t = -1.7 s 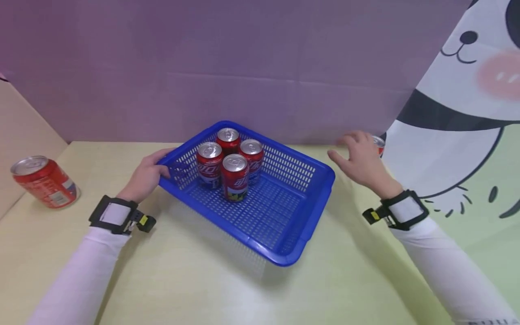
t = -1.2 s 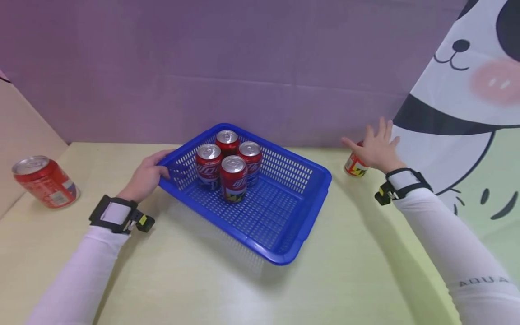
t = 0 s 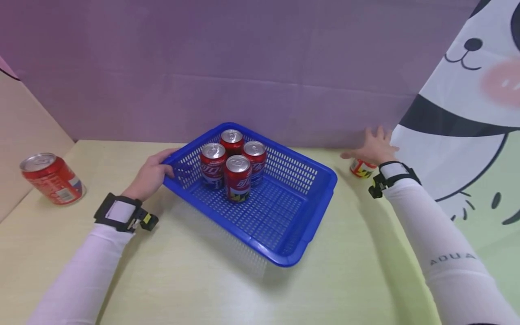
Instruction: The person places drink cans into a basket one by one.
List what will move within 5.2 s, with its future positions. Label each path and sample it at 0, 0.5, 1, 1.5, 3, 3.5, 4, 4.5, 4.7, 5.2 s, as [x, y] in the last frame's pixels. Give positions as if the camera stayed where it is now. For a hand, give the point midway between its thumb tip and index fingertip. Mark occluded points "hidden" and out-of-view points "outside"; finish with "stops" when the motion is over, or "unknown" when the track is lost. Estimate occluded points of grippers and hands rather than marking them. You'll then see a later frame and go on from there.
red cola can: [366, 160] [368, 160] [368, 160] [368, 162] [300, 172] [291, 183] [282, 179] [277, 177] stops
right hand: [355, 139] [357, 158] [357, 161] [357, 163] [286, 173] [281, 186] [274, 182] [267, 179] [268, 177] [286, 145]

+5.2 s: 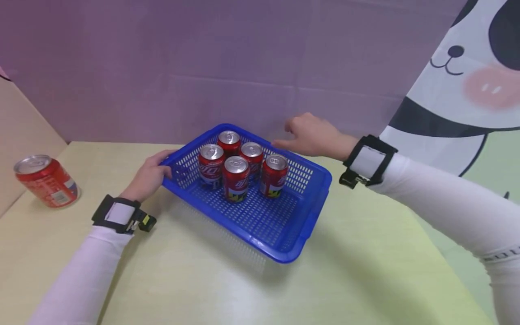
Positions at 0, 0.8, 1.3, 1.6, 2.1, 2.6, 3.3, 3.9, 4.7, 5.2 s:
red cola can: [46, 181] [46, 181] [46, 181] [46, 181] [46, 181] [46, 181] [46, 181] [52, 181] [65, 182] [150, 134]
left hand: [176, 161] [176, 162] [175, 163] [175, 163] [112, 131] [78, 138] [78, 151] [72, 175] [84, 173] [153, 136]
right hand: [283, 146] [314, 174] [316, 178] stops

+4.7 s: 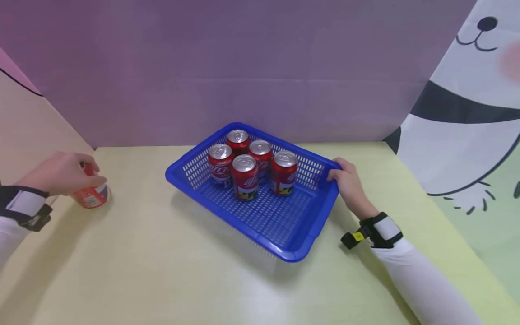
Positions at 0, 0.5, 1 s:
red cola can: [86, 185] [150, 139] [249, 173]
left hand: [104, 176] [160, 140] [260, 169]

